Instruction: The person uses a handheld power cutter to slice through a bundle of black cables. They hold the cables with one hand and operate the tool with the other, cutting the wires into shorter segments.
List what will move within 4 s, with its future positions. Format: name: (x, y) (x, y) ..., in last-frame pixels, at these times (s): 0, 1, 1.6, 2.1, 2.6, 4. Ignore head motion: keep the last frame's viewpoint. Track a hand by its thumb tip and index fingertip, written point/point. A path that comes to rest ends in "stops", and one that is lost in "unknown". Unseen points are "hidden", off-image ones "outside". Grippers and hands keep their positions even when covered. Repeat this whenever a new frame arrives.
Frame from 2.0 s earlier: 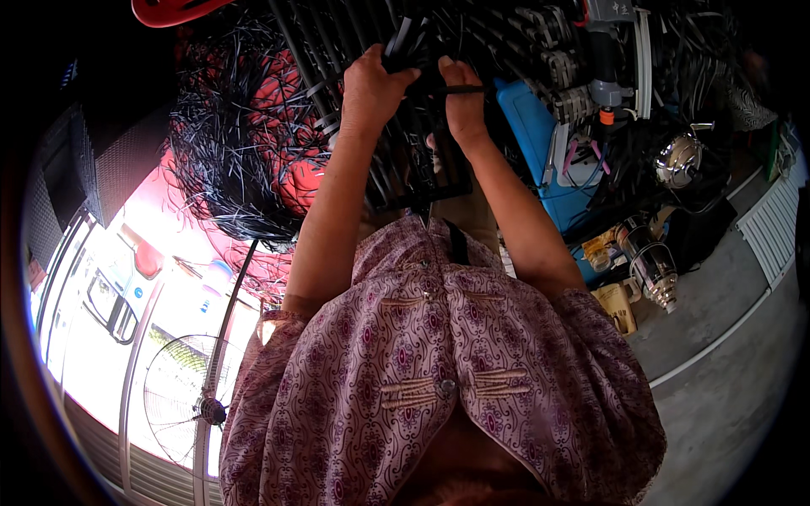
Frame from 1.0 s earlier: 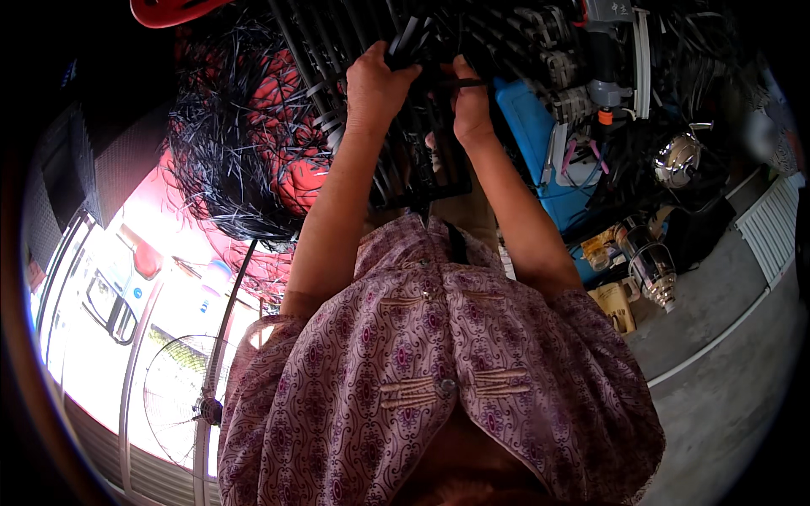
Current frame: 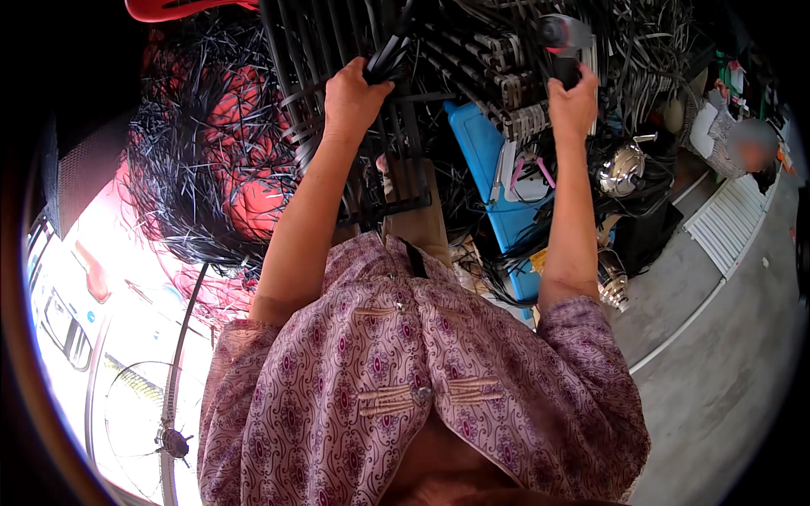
grey and red pneumatic staple gun: (567, 57) (463, 119) (462, 117) (459, 116) (574, 91) (567, 79)
right hand: (556, 79)/(583, 67) (450, 159)/(462, 152) (448, 157)/(461, 154) (446, 152)/(460, 146) (557, 108)/(568, 97) (482, 105)/(457, 108)

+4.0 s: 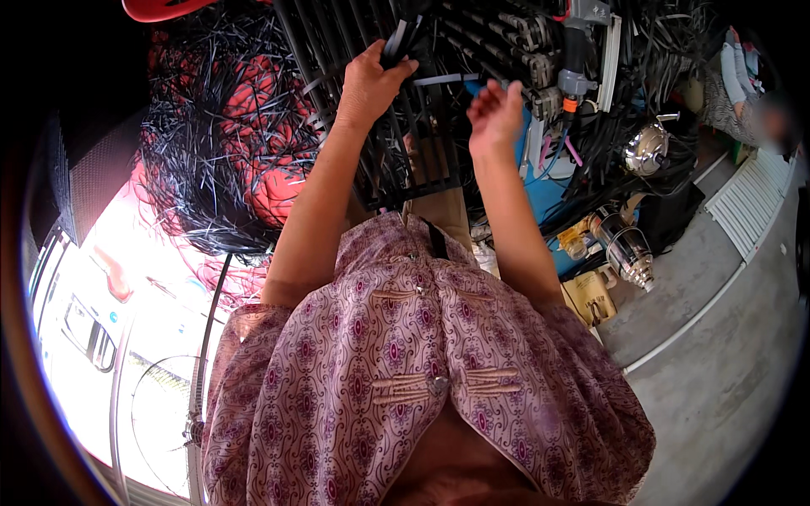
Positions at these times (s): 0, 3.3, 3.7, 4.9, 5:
bundle of black plastic strips: (397, 46) hidden (128, 325) (147, 407) (151, 414)

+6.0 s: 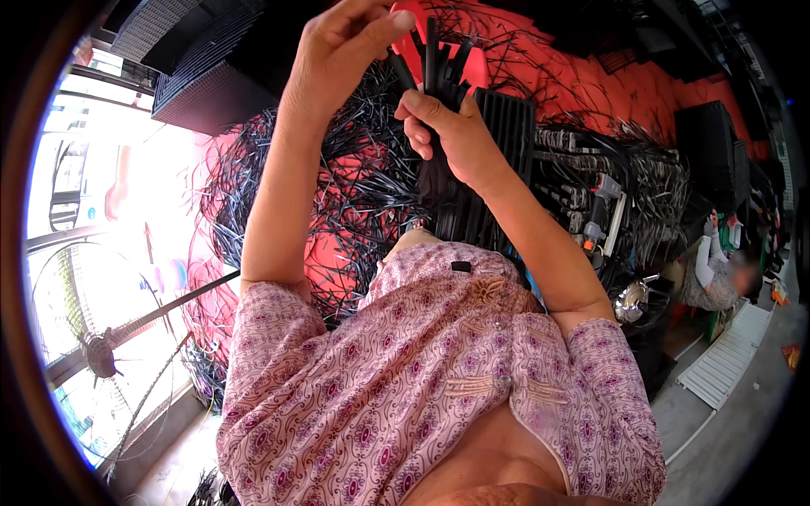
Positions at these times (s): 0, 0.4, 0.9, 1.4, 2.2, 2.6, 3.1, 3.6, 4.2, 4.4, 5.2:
bundle of black plastic strips: (437, 101) (442, 105) (447, 106) (450, 108) (453, 106) (481, 113) (527, 162) (538, 189) (518, 176) stops
left hand: (410, 24)/(417, 3) (425, 48)/(429, 42) (453, 42)/(465, 26) (442, 69)/(459, 56) (466, 68)/(477, 63) (469, 106)/(482, 40) (516, 184)/(510, 194) (526, 207)/(517, 217) (507, 181)/(505, 205) (500, 174)/(503, 202) (499, 173)/(505, 207)
right hand: (408, 91)/(403, 119) (407, 102)/(400, 120) (409, 110)/(411, 125) (409, 114)/(418, 126) (416, 104)/(427, 113) (494, 51)/(476, 71) (535, 133)/(519, 139) (568, 159)/(546, 163) (531, 178)/(532, 185) (533, 178)/(540, 177) (521, 184)/(517, 179)

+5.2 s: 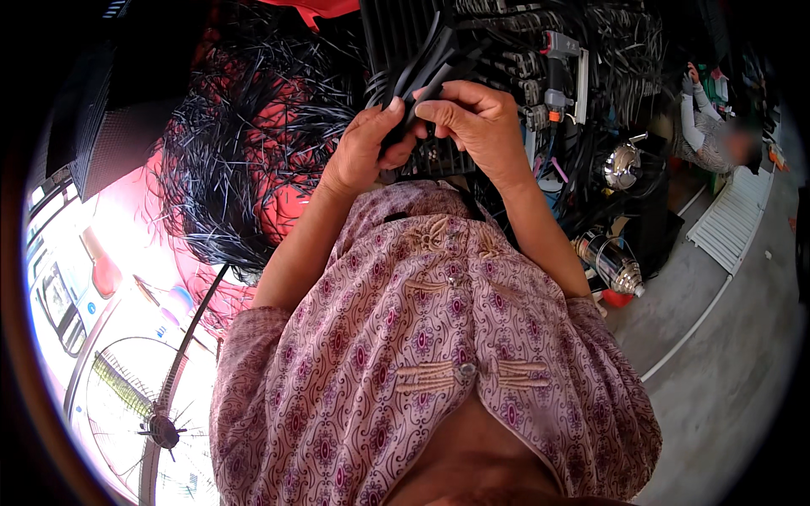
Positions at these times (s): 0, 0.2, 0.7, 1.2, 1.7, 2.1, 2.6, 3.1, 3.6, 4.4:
bundle of black plastic strips: (411, 94) (402, 100) (378, 93) (365, 95) (370, 71) (368, 65) (403, 93) (404, 80) (412, 75) (414, 72)
left hand: (393, 96)/(420, 134) (383, 102)/(413, 137) (385, 115)/(399, 137) (385, 108)/(403, 120) (393, 102)/(388, 116) (397, 96)/(395, 100) (419, 123)/(414, 128) (420, 106)/(417, 107) (427, 98)/(422, 99) (423, 91)/(420, 91)
right hand: (424, 107)/(418, 99) (423, 108)/(414, 101) (410, 107)/(407, 108) (424, 98)/(417, 93) (452, 68)/(449, 67) (443, 84)/(439, 83) (449, 114)/(446, 116) (461, 91)/(461, 86) (450, 91)/(446, 89) (448, 89)/(442, 86)

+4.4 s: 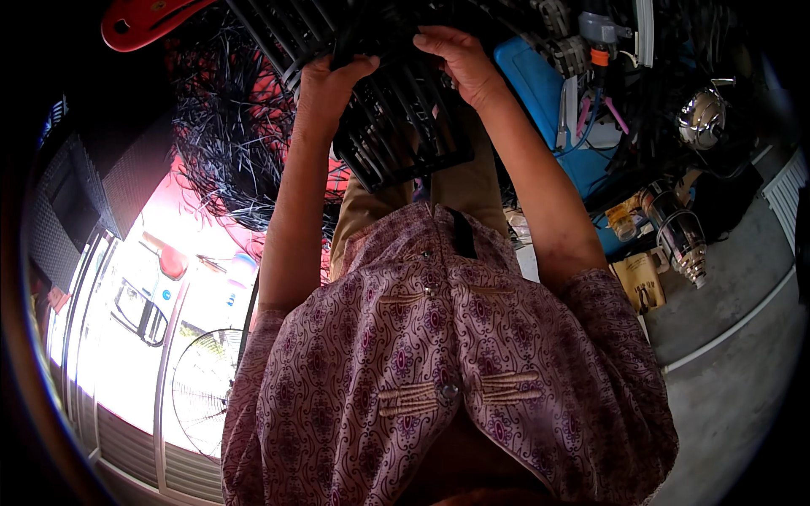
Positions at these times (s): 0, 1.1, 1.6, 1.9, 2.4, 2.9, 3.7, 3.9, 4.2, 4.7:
grey and red pneumatic staple gun: (605, 18) outside outside outside (655, 26) (434, 101) (411, 103) stops
bundle of black plastic strips: (349, 38) (322, 41) (338, 35) (344, 29) (341, 29) (350, 32) stops
left hand: (373, 62)/(371, 61) (351, 66)/(344, 65) (358, 66)/(350, 65) (363, 64)/(354, 65) (359, 65)/(353, 68) (367, 65)/(360, 64) stops
right hand: (416, 40)/(413, 32) (560, 19)/(606, 8) outside outside (626, 41)/(637, 37) (465, 146)/(479, 110) (448, 143)/(467, 108) (448, 142)/(467, 113) (449, 136)/(464, 117) (447, 139)/(464, 122)

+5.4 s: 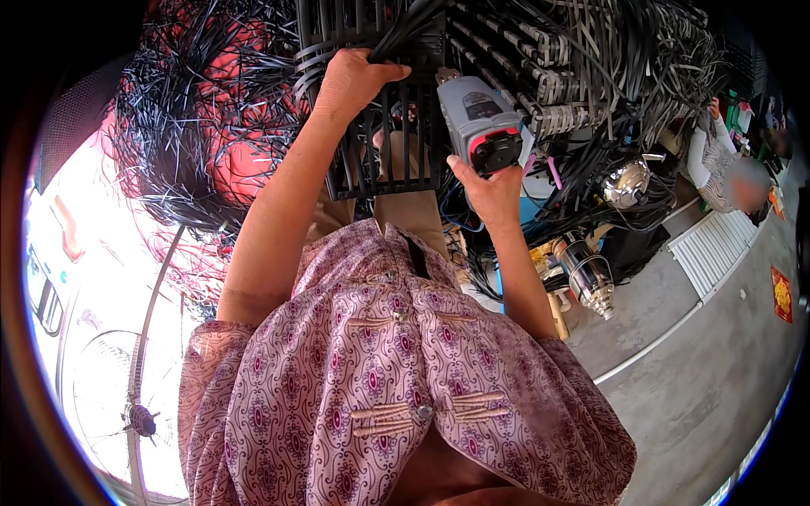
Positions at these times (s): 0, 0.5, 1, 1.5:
grey and red pneumatic staple gun: (478, 124) (479, 123) (526, 124) (589, 70)
bundle of black plastic strips: (396, 35) (398, 36) (394, 31) (376, 43)
left hand: (403, 72)/(391, 70) (404, 72)/(391, 71) (399, 69)/(384, 67) (384, 79)/(374, 77)
right hand: (452, 159)/(466, 150) (451, 156)/(467, 159) (498, 147)/(513, 140) (563, 81)/(595, 71)

